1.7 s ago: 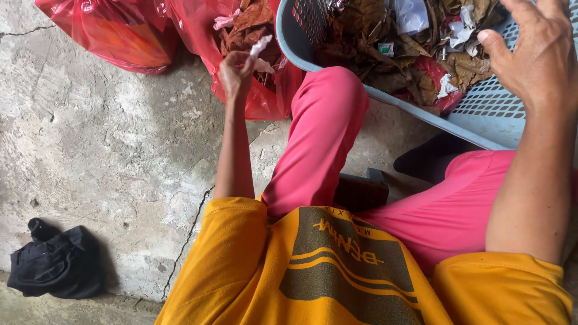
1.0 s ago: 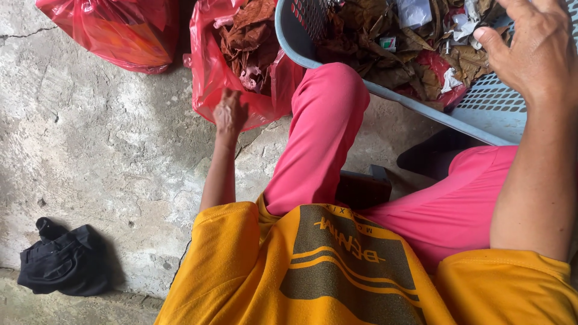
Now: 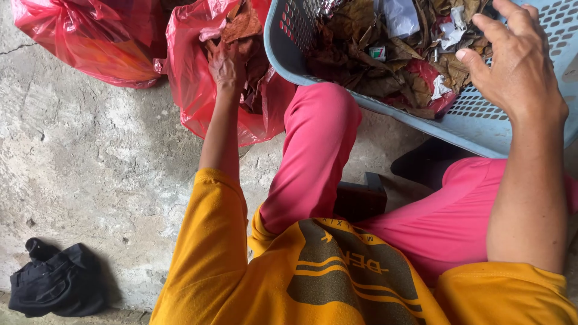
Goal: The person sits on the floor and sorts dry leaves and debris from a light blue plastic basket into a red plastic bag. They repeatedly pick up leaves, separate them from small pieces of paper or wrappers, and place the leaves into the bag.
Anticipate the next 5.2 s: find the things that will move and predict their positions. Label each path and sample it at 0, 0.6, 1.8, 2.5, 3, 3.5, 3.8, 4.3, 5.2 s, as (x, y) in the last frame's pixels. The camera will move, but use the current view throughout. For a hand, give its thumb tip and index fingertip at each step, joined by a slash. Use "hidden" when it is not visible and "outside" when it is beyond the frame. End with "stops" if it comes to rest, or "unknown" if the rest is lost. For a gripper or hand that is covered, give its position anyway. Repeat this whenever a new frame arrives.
open red plastic bag: (226, 77) (218, 71) (211, 75) (195, 55) stops
left hand: (237, 40)/(221, 31) (208, 38)/(215, 41) (244, 111)/(235, 112) outside outside outside outside outside outside
right hand: (462, 54)/(479, 19) (462, 55)/(476, 19) (460, 54)/(476, 17) (491, 37)/(515, 21) (496, 40)/(516, 2) (423, 56)/(427, 36) (372, 61)/(363, 47) (348, 73)/(336, 59) (342, 72)/(326, 65)

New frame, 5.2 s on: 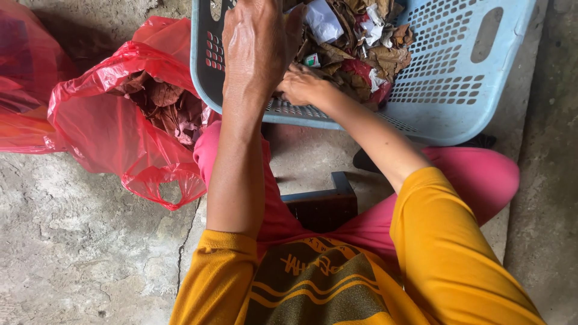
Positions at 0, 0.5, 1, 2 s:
crumpled reddish-brown leaf clump: hidden (270, 78) (272, 75) (356, 64)
left hand: (298, 12)/(285, 1) (263, 5)/(238, 5) (262, 3)/outside (339, 49)/(340, 32)
right hand: (288, 94)/(270, 88) (290, 86)/(271, 84) (287, 82)/(280, 90) (387, 62)/(372, 65)

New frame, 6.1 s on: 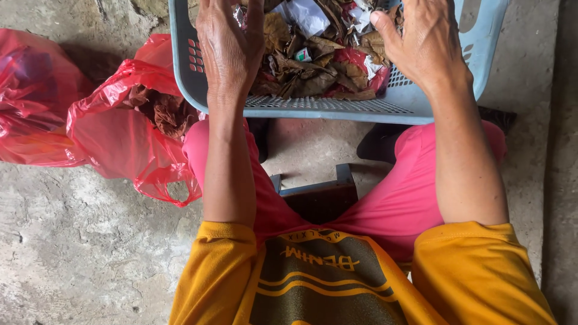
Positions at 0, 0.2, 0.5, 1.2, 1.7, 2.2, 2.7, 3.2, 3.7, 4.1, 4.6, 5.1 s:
large dry brown leaf: hidden hidden hidden hidden hidden (318, 54) (316, 27) outside outside outside outside outside
left hand: outside outside outside (266, 5)/outside (272, 9)/outside (270, 8)/outside (266, 10)/outside (301, 15)/(294, 1) (331, 24)/(325, 16) (314, 17)/(315, 15) (296, 22)/(297, 17) (280, 31)/(282, 19)
right hand: (376, 17)/outside (379, 18)/outside (379, 19)/outside (335, 53)/(334, 40) (312, 78)/(300, 71) (310, 78)/(293, 61) (336, 64)/(333, 30) (335, 45)/outside (320, 61)/outside (318, 67)/(325, 10) (385, 9)/outside (379, 9)/outside

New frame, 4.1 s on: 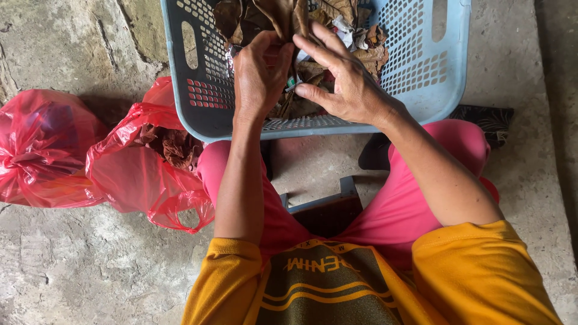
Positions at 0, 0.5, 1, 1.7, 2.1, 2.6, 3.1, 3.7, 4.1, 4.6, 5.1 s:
large dry brown leaf: (282, 16) (271, 24) (262, 33) (127, 138) (174, 162) (170, 143) hidden hidden hidden hidden hidden
left hand: (289, 46)/(291, 44) (275, 51)/(276, 47) (262, 61)/(263, 50) (149, 173)/(147, 170) (183, 181)/(182, 177) (156, 127)/(157, 129) unknown
right hand: (298, 88)/(297, 39) (350, 31)/outside (349, 31)/outside (353, 33)/(371, 8) (353, 40)/(372, 1) (351, 38)/(373, 6) (349, 37)/outside (340, 54)/(355, 6) (331, 68)/(342, 11) (327, 90)/(322, 70) (299, 91)/(303, 83)

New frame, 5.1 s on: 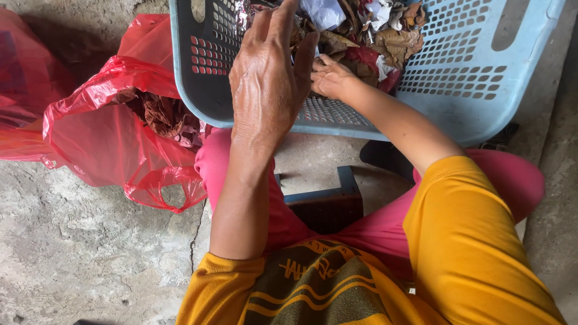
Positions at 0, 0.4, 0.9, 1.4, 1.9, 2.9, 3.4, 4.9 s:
small narrow dry leaf: hidden hidden (333, 38) (381, 39) (371, 32) (325, 22) (134, 98) hidden
left hand: (313, 36)/(294, 1) (309, 43)/(289, 9) (305, 42)/(288, 9) (352, 65)/(346, 39) (358, 65)/(360, 51) (319, 56)/(321, 45) (159, 126)/(160, 120) (288, 23)/(274, 23)
right hand: (319, 67)/(322, 55) (299, 85)/(289, 71) (338, 78)/(328, 43) (375, 99)/(371, 45) (362, 105)/(360, 48) (410, 46)/outside (409, 42)/(437, 18) (409, 51)/(435, 11)

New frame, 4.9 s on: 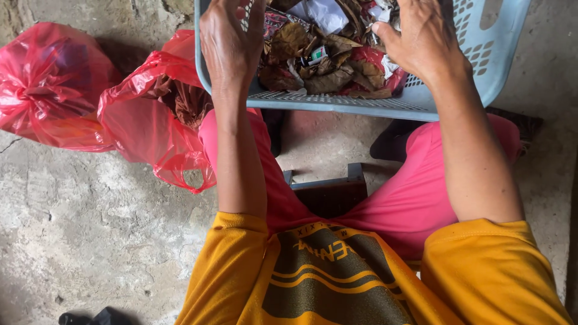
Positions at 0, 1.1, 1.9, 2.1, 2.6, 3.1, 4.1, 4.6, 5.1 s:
shiny red and silver foil wrapper: (275, 22) (275, 22) (264, 25) (265, 25) (297, 1) (321, 11) (328, 21) (278, 20) (157, 86)
left hand: outside/(249, 1) (254, 12)/outside (228, 4)/outside (231, 4)/outside (244, 13)/outside (291, 14)/(294, 16) (307, 27)/(305, 15) (255, 10)/(253, 4) (147, 100)/(151, 101)
right hand: (375, 27)/outside (332, 46)/(333, 19) (278, 39)/(273, 29) (277, 40)/(277, 29) outside (373, 8)/outside unknown

